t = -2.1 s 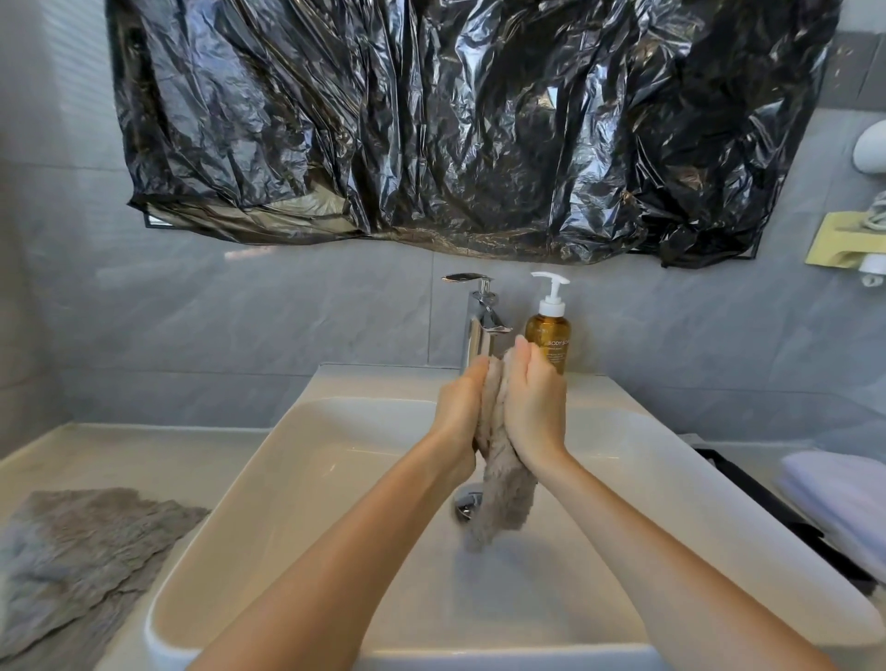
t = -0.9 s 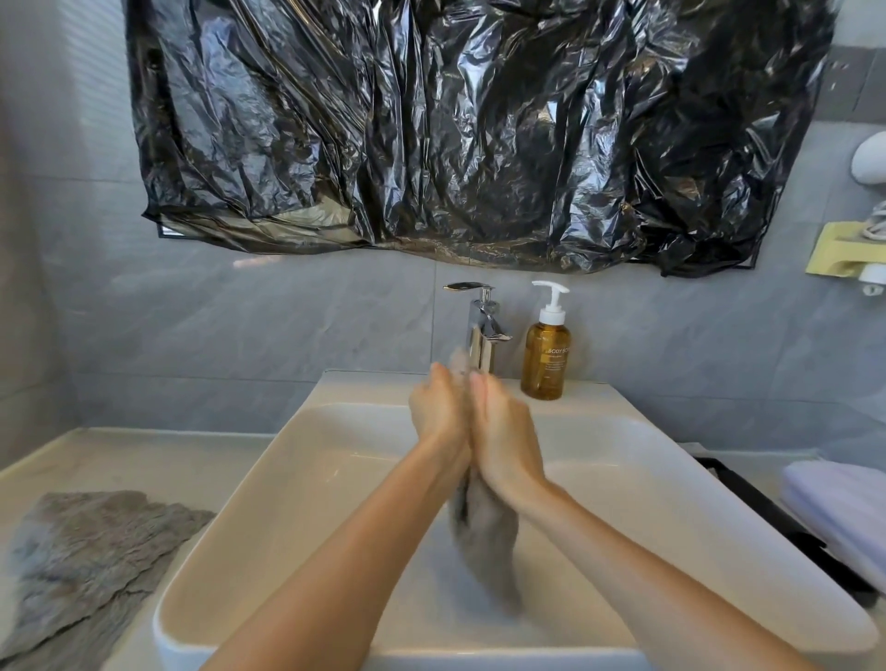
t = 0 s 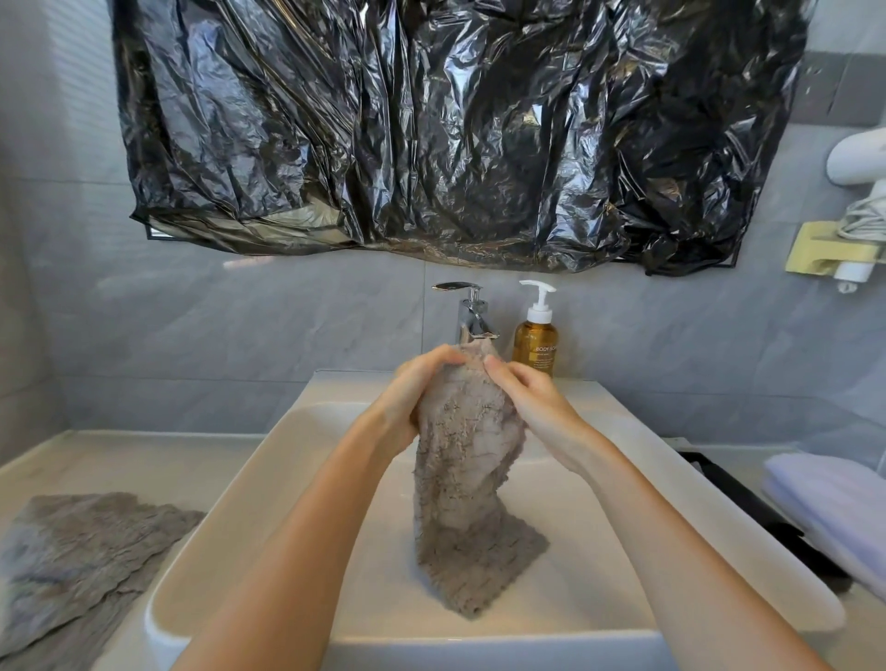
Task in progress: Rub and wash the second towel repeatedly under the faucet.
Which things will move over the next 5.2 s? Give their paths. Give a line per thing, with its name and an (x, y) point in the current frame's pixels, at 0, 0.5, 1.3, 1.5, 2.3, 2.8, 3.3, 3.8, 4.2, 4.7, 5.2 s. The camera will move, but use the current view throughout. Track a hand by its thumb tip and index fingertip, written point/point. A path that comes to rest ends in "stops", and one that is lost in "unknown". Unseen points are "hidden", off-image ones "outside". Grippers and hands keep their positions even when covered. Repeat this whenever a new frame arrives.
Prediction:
small grey towel: (468, 477) (466, 488) (469, 513) (476, 512) (488, 474) (440, 477) (507, 427) (484, 485) (463, 468) (471, 473) (459, 460)
left hand: (472, 360)/(481, 370) (453, 344)/(462, 368) (468, 374)/(493, 397) (471, 386)/(492, 407) (504, 375)/(479, 379) (454, 344)/(455, 369) (483, 379)/(473, 418) (479, 380)/(503, 398) (444, 373)/(467, 395) (444, 384)/(462, 401) (447, 367)/(464, 400)
right hand: (480, 358)/(472, 387) (481, 350)/(487, 387) (484, 362)/(465, 396) (485, 356)/(474, 396) (533, 341)/(522, 338) (477, 357)/(472, 380) (590, 327)/(577, 344) (499, 353)/(491, 374) (466, 371)/(458, 401) (465, 383)/(455, 407) (441, 393)/(441, 417)

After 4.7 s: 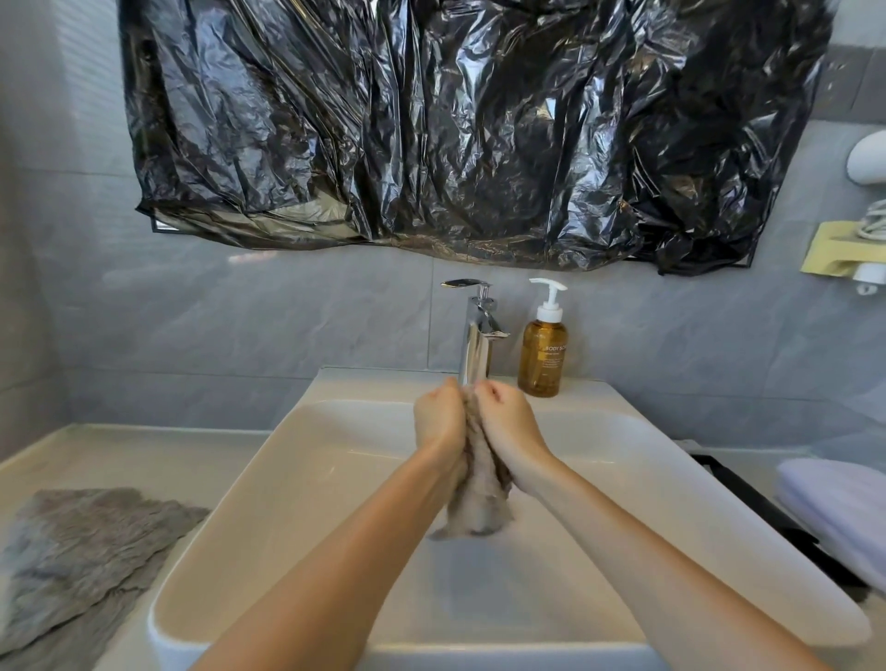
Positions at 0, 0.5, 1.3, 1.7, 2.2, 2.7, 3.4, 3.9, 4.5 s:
small grey towel: (479, 475) (468, 461) (512, 417) (476, 457) (482, 474) (479, 471) (478, 476) (488, 419) (499, 390)
left hand: (452, 384)/(471, 401) (456, 366)/(473, 399) (456, 365)/(442, 403) (445, 360)/(470, 387) (456, 372)/(476, 396) (458, 374)/(481, 398) (451, 349)/(483, 385) (498, 355)/(500, 375) (418, 341)/(414, 365)
right hand: (474, 382)/(464, 407) (450, 393)/(449, 417) (611, 337)/(604, 354) (483, 353)/(481, 377) (484, 357)/(480, 387) (472, 365)/(468, 391) (467, 366)/(470, 393) (508, 341)/(503, 361) (609, 324)/(594, 334)

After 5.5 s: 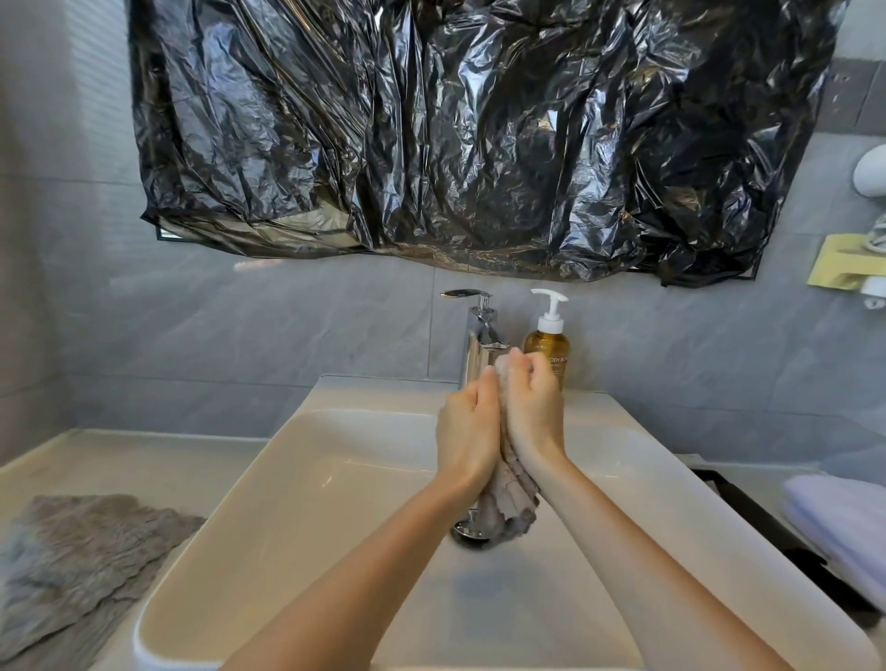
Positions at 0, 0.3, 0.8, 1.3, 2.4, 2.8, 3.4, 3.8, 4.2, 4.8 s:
small grey towel: (505, 484) (498, 489) (490, 489) (511, 428) (485, 461) (483, 456) (488, 433) (496, 447) (496, 504) (498, 501)
left hand: (476, 366)/(503, 403) (475, 362)/(502, 398) (470, 364)/(500, 400) (483, 414)/(474, 414) (472, 378)/(485, 403) (453, 340)/(477, 388) (469, 343)/(474, 375) (459, 345)/(466, 387) (462, 368)/(484, 404) (464, 366)/(486, 393)
right hand: (509, 349)/(501, 373) (501, 353)/(496, 377) (492, 358)/(489, 380) (562, 326)/(569, 342) (490, 363)/(485, 394) (482, 389)/(484, 420) (491, 371)/(504, 391) (502, 359)/(501, 400) (486, 371)/(463, 403) (491, 369)/(468, 403)

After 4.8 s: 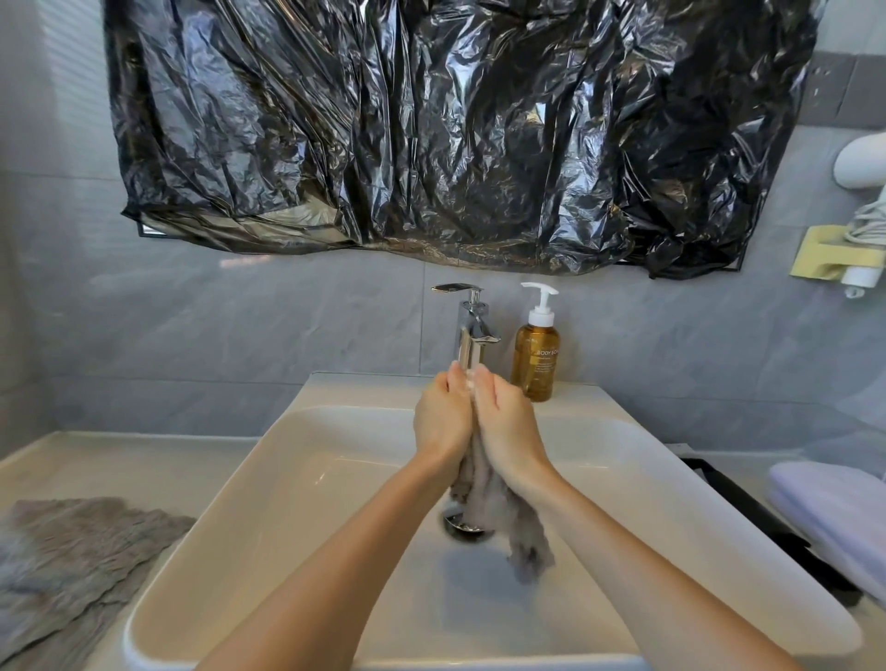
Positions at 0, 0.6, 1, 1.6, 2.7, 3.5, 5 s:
small grey towel: (491, 494) (495, 497) (487, 474) (483, 471) (489, 511) (450, 471) (496, 434)
left hand: (456, 360)/(478, 387) (462, 359)/(487, 390) (477, 346)/(487, 373) (437, 348)/(440, 368) (467, 376)/(496, 401) (462, 343)/(487, 374) (485, 355)/(483, 407)
right hand: (483, 363)/(461, 397) (485, 362)/(468, 398) (485, 357)/(469, 380) (495, 347)/(500, 385) (497, 349)/(485, 391) (483, 367)/(482, 404) (537, 327)/(543, 341)

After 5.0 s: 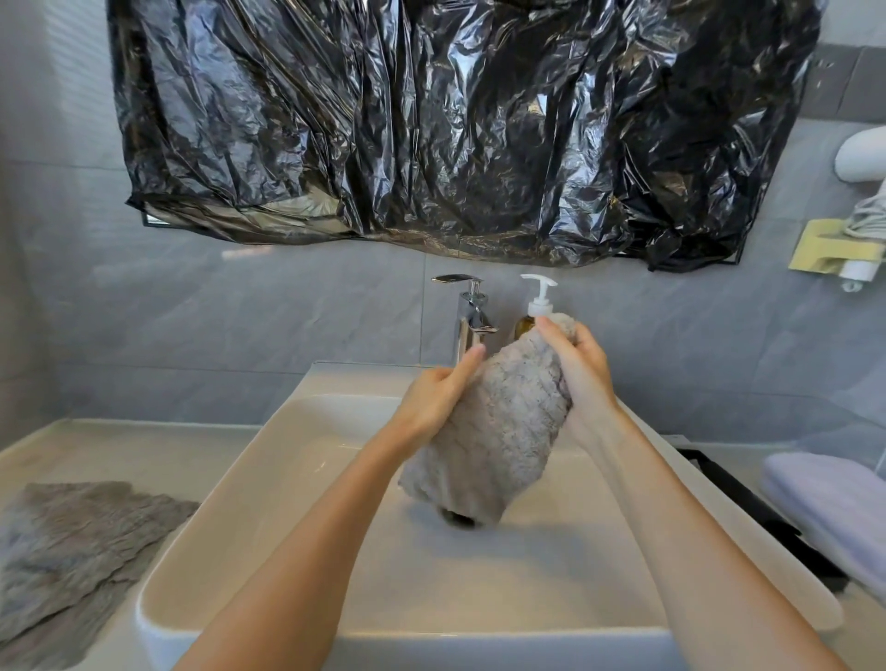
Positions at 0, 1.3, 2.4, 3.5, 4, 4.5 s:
small grey towel: (493, 422) (473, 448) (471, 454) (456, 422) (516, 422) (502, 441)
left hand: (483, 344)/(481, 396) (449, 358)/(476, 397) (447, 354)/(477, 389) (440, 360)/(447, 360) (480, 339)/(457, 343) (453, 368)/(454, 374)
right hand: (535, 317)/(540, 331) (480, 357)/(468, 390) (463, 365)/(459, 399) (473, 376)/(473, 363) (520, 366)/(521, 361) (500, 406)/(502, 384)

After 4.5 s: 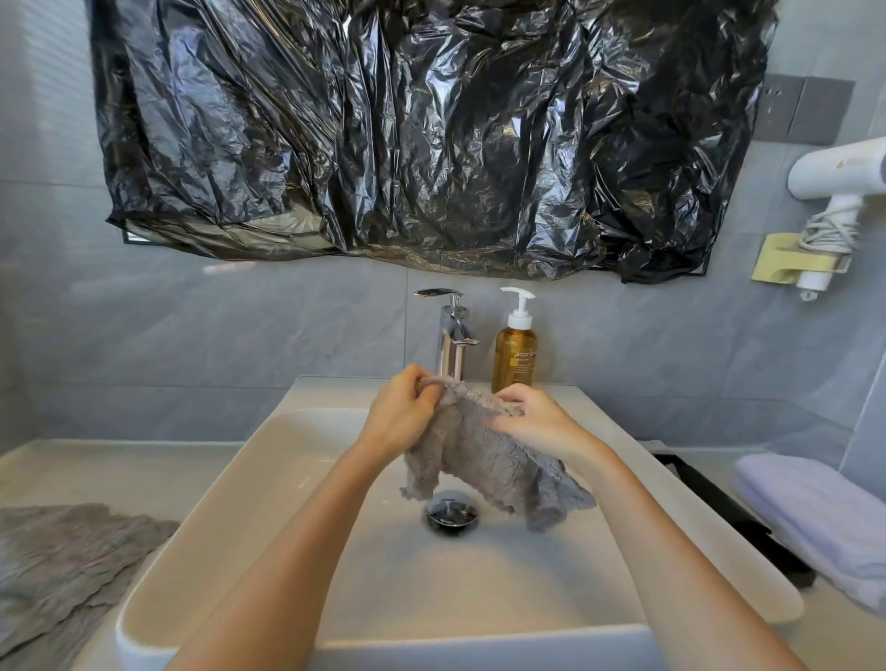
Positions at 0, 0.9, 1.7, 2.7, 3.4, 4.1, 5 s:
small grey towel: (485, 450) (472, 475) (461, 483) (453, 481) (447, 474) (466, 449) (482, 423)
left hand: (436, 379)/(436, 385) (452, 381)/(470, 404) (431, 357)/(446, 398) (420, 361)/(434, 394) (419, 341)/(435, 389) (454, 338)/(478, 371) (431, 384)/(425, 402)
right hand: (482, 416)/(484, 395) (468, 363)/(453, 397) (446, 383)/(434, 406) (449, 372)/(426, 400) (439, 373)/(425, 400) (467, 371)/(455, 405) (517, 355)/(522, 366)

